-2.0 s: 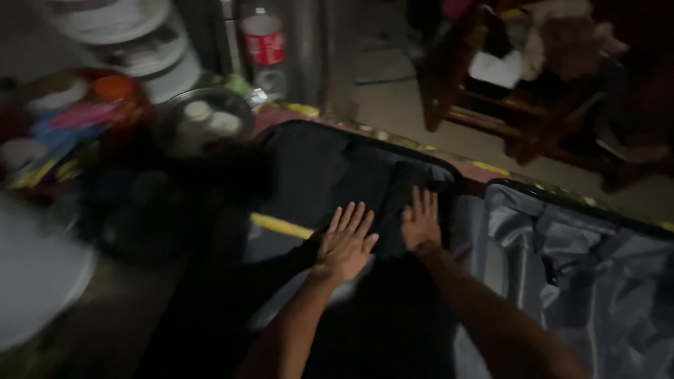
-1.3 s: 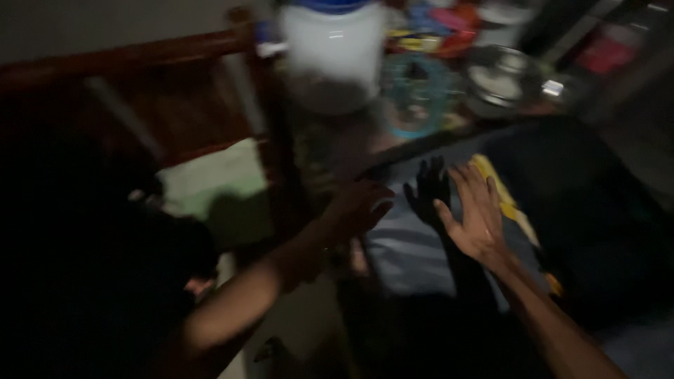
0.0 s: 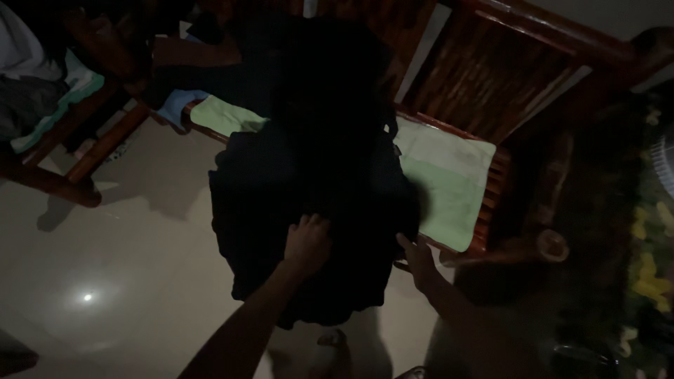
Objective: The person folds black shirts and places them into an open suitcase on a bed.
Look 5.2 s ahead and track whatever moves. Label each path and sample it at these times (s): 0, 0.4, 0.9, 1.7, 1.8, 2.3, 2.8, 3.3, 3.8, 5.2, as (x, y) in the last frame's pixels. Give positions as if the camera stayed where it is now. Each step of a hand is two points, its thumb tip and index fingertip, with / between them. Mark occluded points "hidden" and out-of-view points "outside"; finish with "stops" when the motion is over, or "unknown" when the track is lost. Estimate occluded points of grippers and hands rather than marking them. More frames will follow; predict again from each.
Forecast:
black shirt: (311, 226) (314, 225) (314, 223) (332, 234) (340, 230) (418, 191) outside outside hidden outside
left hand: (325, 239)/(327, 228) (323, 238)/(325, 229) (344, 243)/(336, 235) (381, 149)/(377, 141) (416, 136)/(407, 127) (667, 124)/(667, 100) outside unknown
right hand: (399, 236)/(400, 234) (400, 250)/(394, 254) (405, 251)/(398, 258) (369, 195)/(377, 158) (385, 171)/(383, 149) (654, 212)/outside unknown

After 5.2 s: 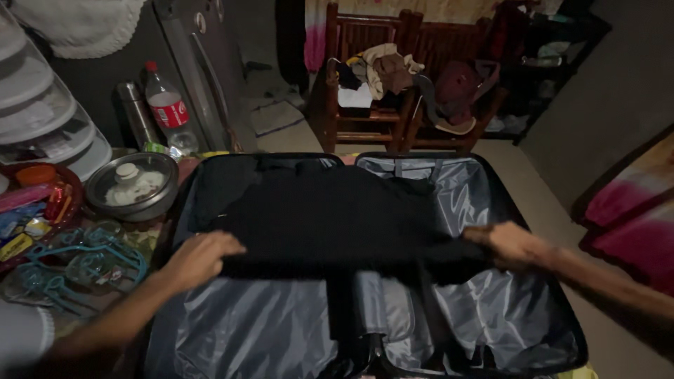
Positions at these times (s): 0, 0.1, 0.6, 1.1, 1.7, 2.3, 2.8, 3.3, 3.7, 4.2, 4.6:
black shirt: (337, 223) (338, 233) (340, 236) (332, 242) (335, 255) (339, 266) (354, 268) (353, 261) (351, 270) (356, 266) (351, 260)
left hand: (210, 262)/(239, 247) (211, 278)/(236, 267) (223, 254)/(229, 253) (247, 295)/(236, 293) (201, 273)/(195, 275) (219, 296)/(213, 295) (283, 251)/(274, 242) (401, 229)/(388, 216) (392, 241)/(387, 229) (404, 233)/(412, 219) (401, 291)/(404, 282)
right hand: (492, 254)/(464, 231) (491, 277)/(460, 250) (477, 240)/(477, 241) (429, 287)/(439, 283) (499, 268)/(498, 269) (487, 301)/(487, 298) (453, 270)/(453, 252) (414, 252)/(409, 230) (414, 248)/(414, 232) (453, 245)/(448, 236) (456, 316)/(448, 300)

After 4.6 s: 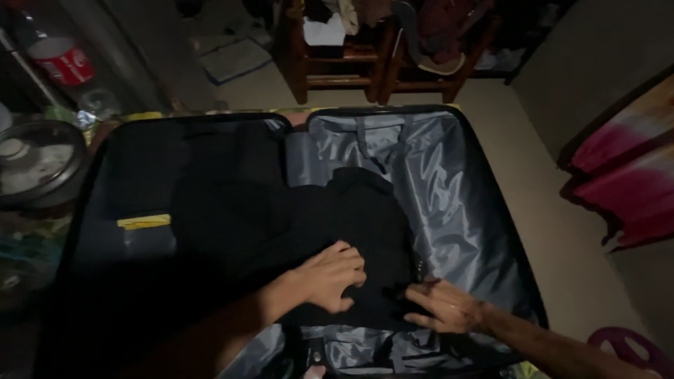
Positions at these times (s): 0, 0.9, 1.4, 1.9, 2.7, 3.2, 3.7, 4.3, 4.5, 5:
black shirt: (295, 258) (299, 256) (300, 259) (289, 248) (290, 271) (290, 264) (296, 267) (297, 271) (303, 267) (290, 264)
left hand: (347, 296)/(352, 285) (223, 206)/(220, 180) (210, 198)/(207, 187) (176, 197)/(178, 179) (171, 289)/(179, 271) (209, 280)/(194, 264) (374, 329)/(379, 287) (360, 250)/(353, 239) (268, 231)/(264, 232) (210, 265)/(173, 271)
right hand: (412, 314)/(405, 295) (360, 180)/(364, 158) (377, 178)/(376, 168) (429, 174)/(416, 160) (410, 313)/(400, 294) (397, 318)/(385, 284) (403, 305)/(396, 292) (412, 265)/(411, 243) (383, 278)/(378, 252) (353, 285)/(346, 255)

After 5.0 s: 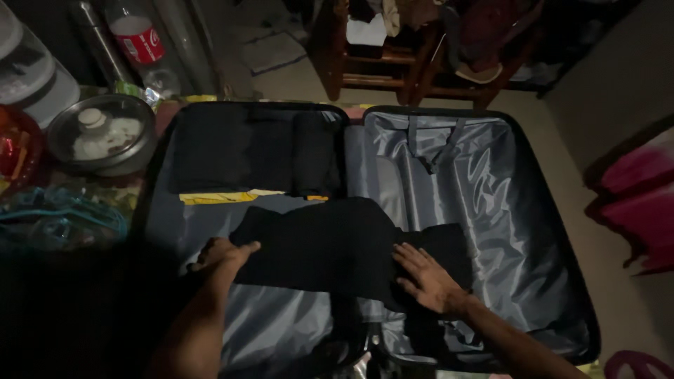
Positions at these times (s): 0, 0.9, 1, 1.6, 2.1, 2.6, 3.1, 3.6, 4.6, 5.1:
black shirt: (335, 251) (379, 261) (382, 260) (384, 266) (374, 263) (357, 252) (376, 257) (390, 250) (412, 245) (422, 267)
left hand: (257, 243)/(220, 245) (317, 247)/(320, 247) (305, 240)/(306, 238) (320, 246)/(302, 241) (305, 250)/(299, 248) (346, 228)/(333, 221) (359, 232)/(331, 213) (373, 226)/(339, 226) (432, 250)/(411, 247) (409, 257)/(387, 237)
right hand: (399, 278)/(393, 247) (329, 241)/(335, 228) (332, 241)/(340, 230) (328, 245)/(341, 216) (327, 262)/(326, 236) (371, 217)/(362, 213) (412, 217)/(389, 226) (405, 230)/(414, 224) (430, 230)/(406, 238) (451, 255)/(458, 241)

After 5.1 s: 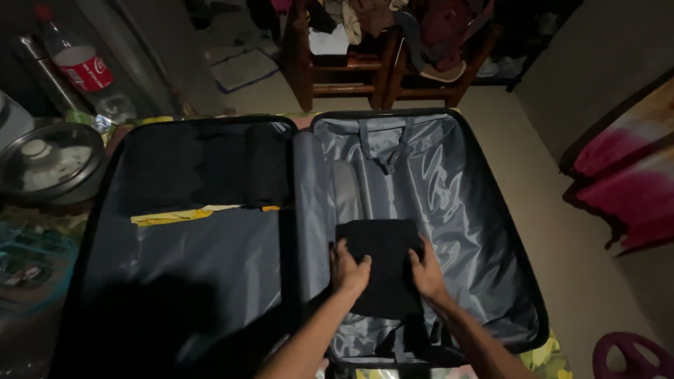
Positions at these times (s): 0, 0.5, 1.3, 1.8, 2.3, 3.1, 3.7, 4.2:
black shirt: (383, 265) (385, 255) (266, 234) (229, 224) (243, 175) (209, 158) (195, 162) (195, 162)
left hand: (368, 257)/(346, 239) (391, 244)/(371, 233) (244, 205)/(261, 215) (209, 201)/(206, 215) (220, 151)/(219, 163) (212, 151)/(204, 131) (211, 161)/(205, 142) (193, 198)/(180, 176)
right hand: (410, 250)/(417, 236) (411, 238)/(413, 230) (317, 206)/(299, 212) (268, 208)/(300, 211) (278, 160)/(299, 160) (229, 158)/(231, 134) (222, 171)/(225, 148) (213, 176)/(210, 148)

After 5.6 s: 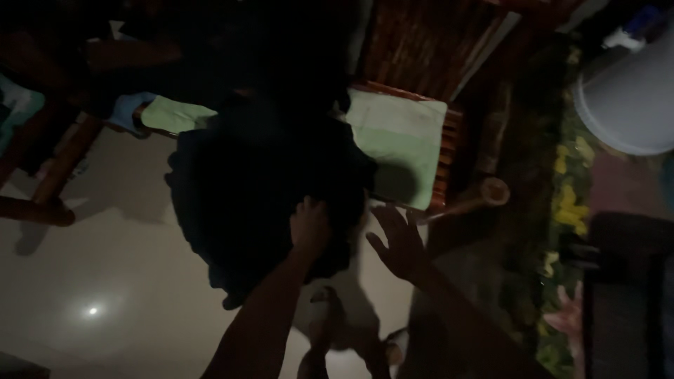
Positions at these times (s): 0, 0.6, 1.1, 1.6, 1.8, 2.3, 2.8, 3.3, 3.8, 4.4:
black shirt: (269, 205) (279, 206) (277, 207) (347, 218) (437, 189) outside outside outside outside hidden
left hand: (324, 220)/(317, 209) (317, 210)/(315, 211) (336, 194)/(333, 199) (417, 156)/(405, 163) (512, 121)/(488, 114) outside unknown
right hand: (370, 236)/(376, 209) (363, 235)/(370, 212) (346, 218)/(355, 187) (427, 199)/(429, 169) (538, 204)/(542, 168) outside unknown

